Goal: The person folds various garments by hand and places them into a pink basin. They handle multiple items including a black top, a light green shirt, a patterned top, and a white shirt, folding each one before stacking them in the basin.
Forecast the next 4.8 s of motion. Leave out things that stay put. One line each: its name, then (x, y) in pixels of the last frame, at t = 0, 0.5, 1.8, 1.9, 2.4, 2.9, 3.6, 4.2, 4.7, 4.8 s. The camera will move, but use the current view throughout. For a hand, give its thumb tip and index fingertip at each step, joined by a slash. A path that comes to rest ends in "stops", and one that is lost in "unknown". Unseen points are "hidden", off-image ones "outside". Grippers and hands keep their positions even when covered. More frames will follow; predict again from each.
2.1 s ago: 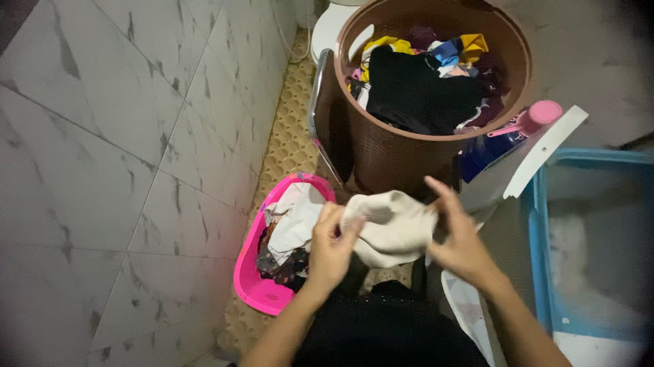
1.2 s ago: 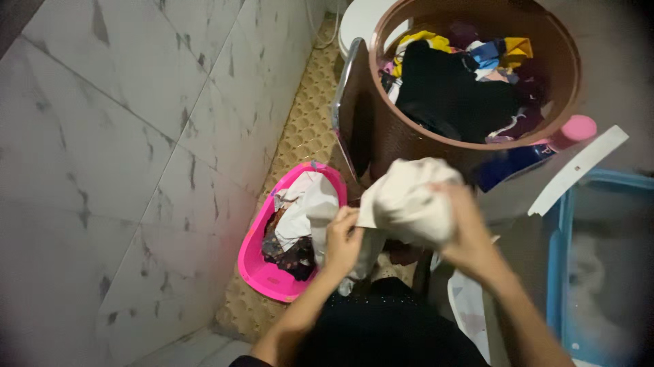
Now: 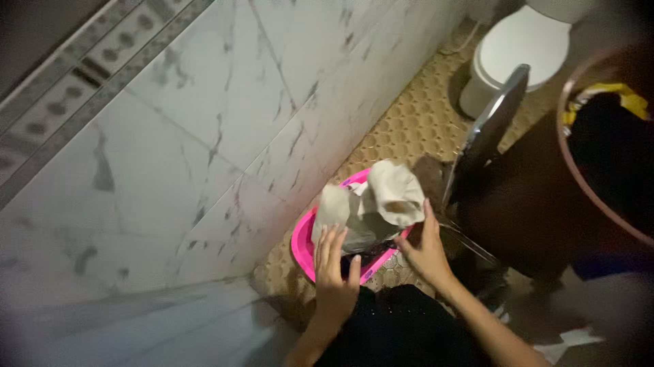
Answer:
beige garment: (370, 207) (358, 213) stops
black sock: hidden hidden (584, 219) (584, 211) (647, 169) outside outside (647, 360) outside outside
left hand: (354, 256)/(344, 229) (466, 270)/(474, 232) (630, 159)/(651, 147) (630, 152)/(653, 140) (649, 174)/outside outside outside (645, 321)/(646, 326) (629, 351)/(635, 353) (630, 349)/(638, 351)
right hand: (396, 240)/(426, 199) (490, 277)/(522, 245) (600, 217)/(593, 196) (590, 216)/(586, 195) outside outside outside outside/(637, 356) outside outside/(626, 365)

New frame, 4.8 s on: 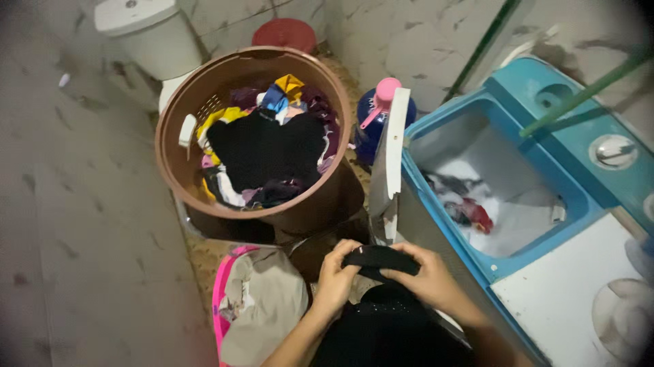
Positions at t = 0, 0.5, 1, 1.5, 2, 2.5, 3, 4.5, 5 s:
black sock: (380, 261) (374, 261) (359, 251) (372, 242) (484, 219) (524, 178) hidden hidden hidden
navy and black sock: (276, 193) (276, 193) (276, 193) (276, 193) (276, 193) (276, 193) (276, 193) (289, 156) (347, 172)
left hand: (364, 261)/(368, 256) (368, 256)/(373, 259) (334, 229)/(352, 220) (326, 227)/(329, 226) (395, 180)/(411, 186) (472, 187)/(465, 154) (374, 195)/(372, 171) (252, 174)/(252, 169) (334, 184)/(334, 177)
right hand: (388, 274)/(383, 262) (396, 248)/(383, 239) (369, 239)/(367, 220) (427, 241)/(425, 234) (576, 235)/(566, 236) (543, 231)/(572, 208) (395, 199)/(392, 174) (317, 135)/(328, 112) (347, 199)/(354, 185)

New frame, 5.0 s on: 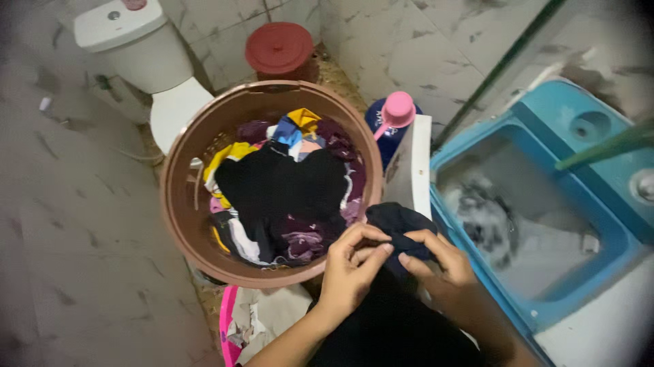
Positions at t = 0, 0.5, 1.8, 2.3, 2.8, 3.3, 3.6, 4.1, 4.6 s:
navy and black sock: (401, 232) (444, 256) (489, 272) (498, 259) (546, 280) (551, 272) (505, 253) (505, 253) hidden
left hand: (389, 249)/(388, 241) (429, 249)/(428, 245) (507, 257)/(519, 253) (538, 238)/(551, 239) (510, 232)/(511, 235) (552, 231)/(534, 212) (556, 247)/(552, 209) (426, 262)/(415, 226) (253, 257)/(244, 237)
right hand: (403, 266)/(408, 245) (474, 268)/(469, 267) (541, 282)/(528, 269) (568, 253)/(570, 231) outside outside (590, 274)/(600, 246) (447, 265)/(441, 241) (331, 245)/(321, 233)

